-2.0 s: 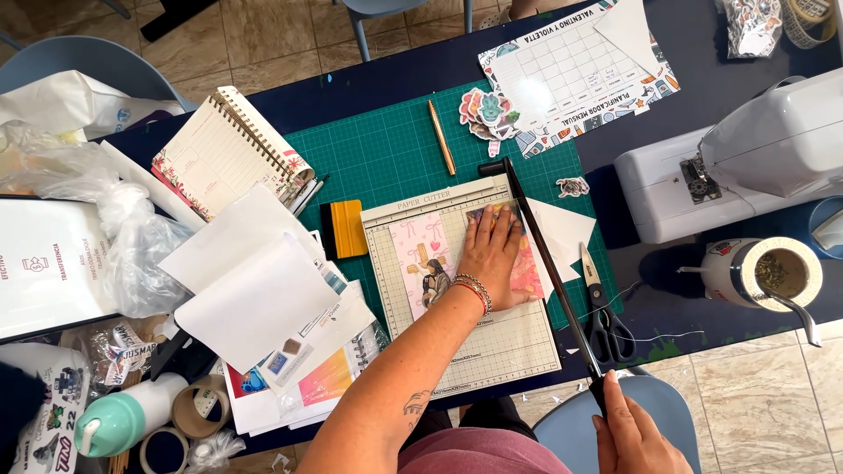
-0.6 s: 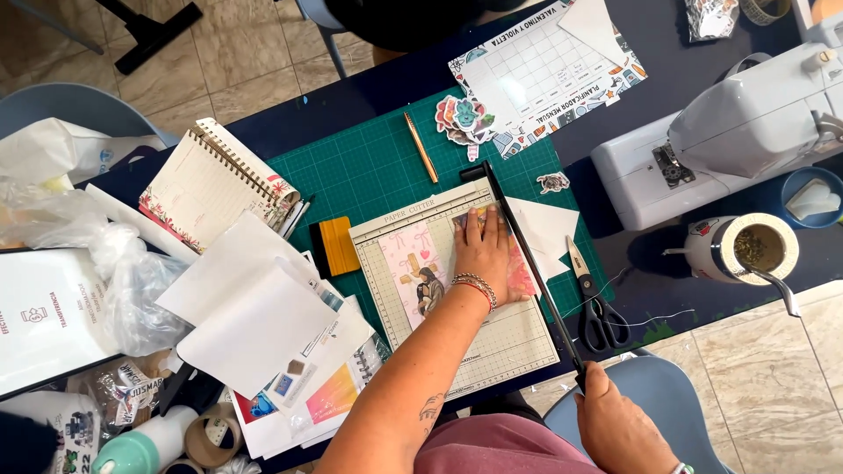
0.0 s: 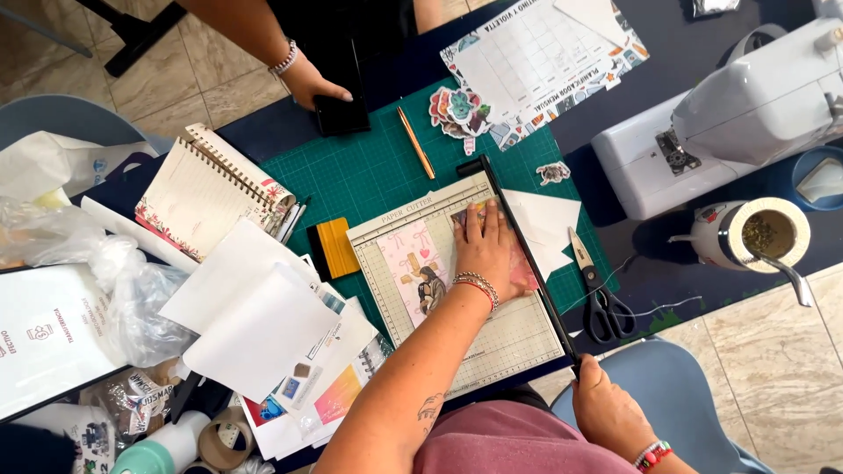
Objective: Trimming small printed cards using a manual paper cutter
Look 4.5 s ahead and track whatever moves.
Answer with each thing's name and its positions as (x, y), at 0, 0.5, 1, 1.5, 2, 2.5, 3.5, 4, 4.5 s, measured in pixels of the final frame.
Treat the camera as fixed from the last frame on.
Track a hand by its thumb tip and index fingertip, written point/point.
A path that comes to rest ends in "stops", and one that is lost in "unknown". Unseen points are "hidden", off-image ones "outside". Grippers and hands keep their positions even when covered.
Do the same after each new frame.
coral and dark blue illustrated card: (495, 253) (510, 257) (492, 309) (466, 301) (481, 301) (450, 304) (437, 320) (445, 318) (437, 318)
left hand: (533, 297)/(501, 214) (532, 297)/(500, 214) (504, 325)/(495, 249) (497, 321)/(486, 251) (491, 327)/(486, 258) (481, 329)/(474, 256) (471, 327)/(475, 256) (478, 310)/(485, 273) (528, 348)/(527, 302)
right hand: (574, 383)/(584, 365) (570, 375)/(576, 361) (571, 379)/(579, 352) (570, 387)/(582, 348) (514, 323)/(511, 302) (534, 334)/(522, 341) (512, 357)/(511, 359) unknown

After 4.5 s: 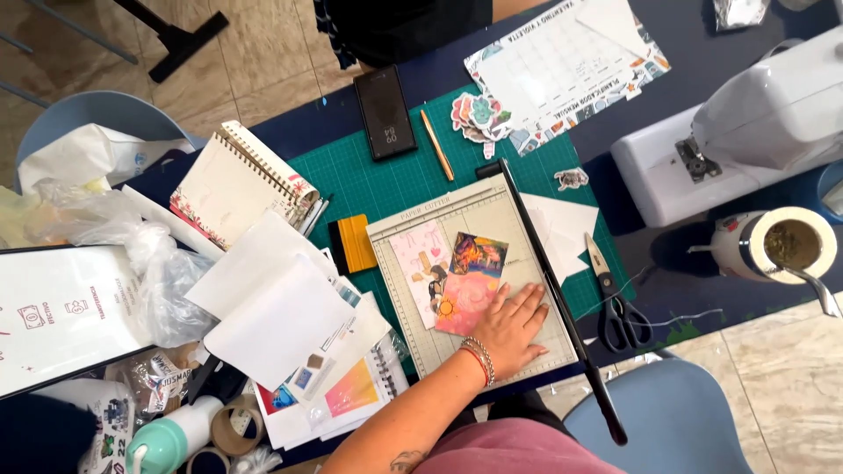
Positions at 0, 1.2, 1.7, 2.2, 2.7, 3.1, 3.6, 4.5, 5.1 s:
paper cutter's black blade arm: (560, 299) (573, 301) (572, 296) (578, 299) (572, 289) (566, 288) (562, 287) stops
coral and dark blue illustrated card: (470, 286) (501, 281) (489, 279) (490, 277) stops
left hand: (547, 353)/(547, 307) (500, 299)/(524, 275) (525, 287)/(531, 269) (606, 385)/(595, 327) (540, 277)/(521, 238) (547, 273)/(530, 232) stops
right hand: (778, 404)/(676, 315) (622, 432)/(630, 374) (622, 417)/(625, 366) (629, 424)/(633, 370) (627, 414)/(623, 349) (603, 400)/(605, 347) (599, 398)/(601, 346) stops

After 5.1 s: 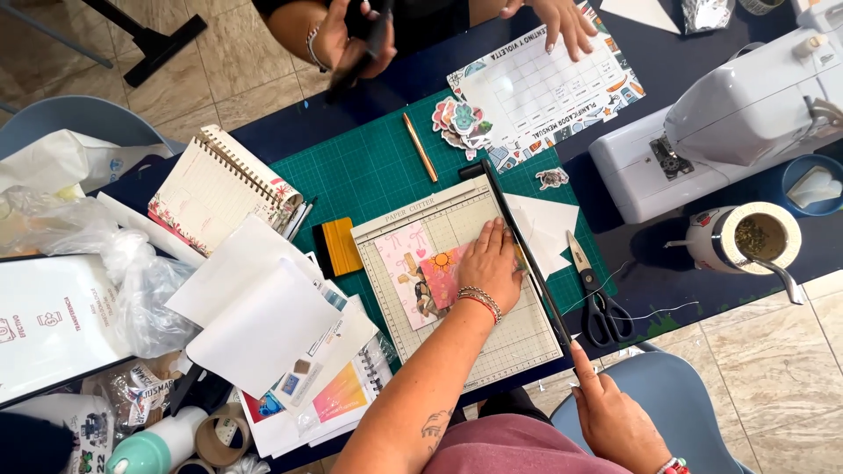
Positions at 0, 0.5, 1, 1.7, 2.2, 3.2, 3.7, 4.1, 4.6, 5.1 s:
coral and dark blue illustrated card: (472, 271) (473, 271) (471, 275) (473, 276) (464, 283) (416, 283) (397, 283) (415, 321) (472, 296) (359, 207)
pale pink card with a cross illustration: (412, 274) (412, 274) (412, 274) (412, 274) (412, 274) (412, 274) (412, 274) (405, 312) (470, 294) (352, 199)
left hand: (524, 270)/(509, 229) (526, 272)/(511, 233) (522, 275)/(510, 237) (523, 290)/(517, 252) (401, 310)/(392, 283) (379, 322)/(384, 306) (397, 323)/(373, 290) (407, 334)/(408, 323) (400, 333)/(412, 340) (351, 207)/(333, 188)
right hand: (577, 395)/(577, 344) (574, 396)/(576, 348) (573, 399)/(573, 349) (561, 387)/(569, 335) (499, 306)/(495, 261) (442, 304)/(460, 313) (410, 310)/(432, 279) (419, 323)/(431, 326) (482, 291)/(482, 297) (548, 250)/(556, 231)

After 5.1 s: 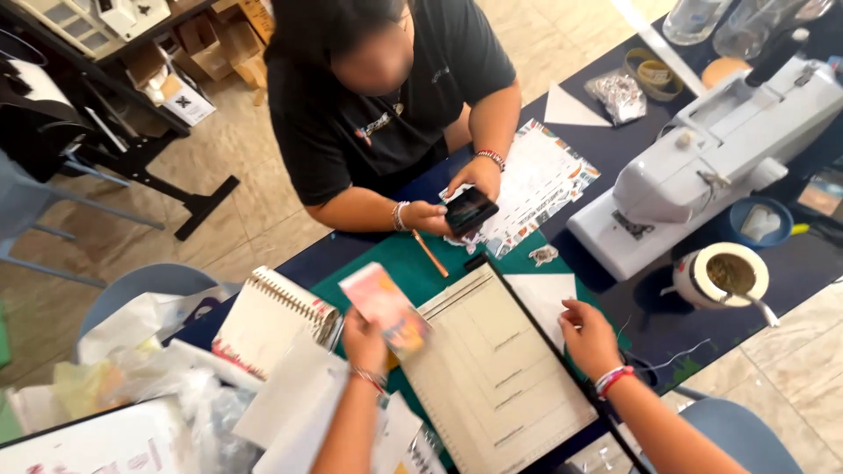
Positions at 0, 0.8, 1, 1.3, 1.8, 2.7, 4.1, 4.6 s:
coral and dark blue illustrated card: (389, 313) (394, 283) stops
pale pink card with a cross illustration: (382, 308) (371, 279) stops
bunch of white triangular paper offcuts: (544, 302) (552, 291) (555, 278) (554, 300) (503, 357) (549, 368) (532, 392) (527, 391)
black-handled scissors: (630, 363) (630, 363) (630, 363) (630, 363) (620, 351) (628, 345) (634, 331) (640, 327)
left hand: (382, 315)/(365, 302) (475, 305)/(463, 281) (535, 309)/(516, 276) (551, 298)/(550, 290) (496, 348)/(489, 341) (545, 373)/(539, 361) (521, 380)/(518, 374) (517, 381)/(513, 374)
right hand: (560, 321)/(563, 302) (549, 302)/(552, 280) (552, 284)/(569, 276) (553, 303)/(541, 267) (637, 377)/(629, 353) (566, 385)/(565, 381) (634, 358)/(642, 331) (566, 353)/(549, 332)

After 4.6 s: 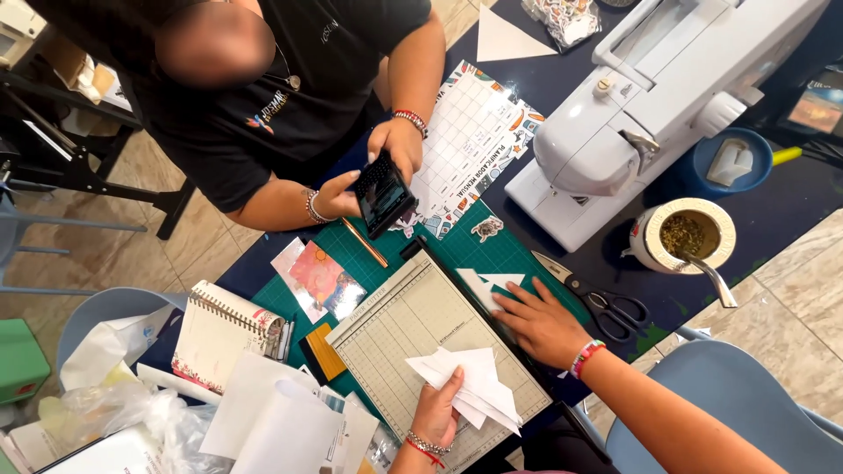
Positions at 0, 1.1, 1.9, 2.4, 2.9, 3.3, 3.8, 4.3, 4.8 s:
bunch of white triangular paper offcuts: (468, 383) (466, 390) (463, 385) (470, 355) (482, 367) (477, 364) (486, 371) (469, 379) (476, 385)
long white paper offcut: (485, 296) (486, 293) (493, 275) hidden hidden hidden hidden hidden hidden
thin curled white paper sliver: (649, 315) (649, 315) (649, 315) (649, 315) (543, 313) hidden hidden hidden hidden
left hand: (461, 370)/(462, 358) (461, 376)/(461, 364) (452, 374)/(455, 363) (472, 350)/(476, 335) (474, 360)/(475, 347) (462, 349)/(481, 339) (463, 352)/(481, 346) (456, 370)/(457, 357) (461, 372)/(466, 362)
right hand: (513, 331)/(493, 312) (513, 309)/(520, 295) (510, 295)/(522, 289) (493, 371)/(496, 356) (546, 318)/(559, 301) (492, 354)/(496, 355) (509, 300)/(509, 299) (493, 282)/(495, 272) (503, 288)/(493, 272)

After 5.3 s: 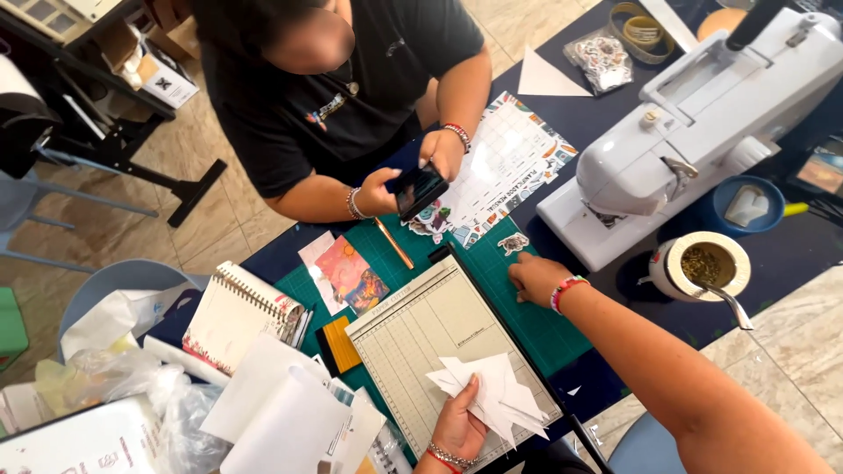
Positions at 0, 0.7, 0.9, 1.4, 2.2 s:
bunch of white triangular paper offcuts: (491, 392) (499, 390) (491, 393) (480, 429) outside
left hand: (476, 377)/(483, 370) (497, 384)/(493, 371) (492, 390)/(493, 384) (475, 422)/(478, 414) outside
right hand: (520, 302)/(525, 289) (575, 349)/(581, 345) (576, 402)/(574, 387) (591, 424)/(573, 410) outside

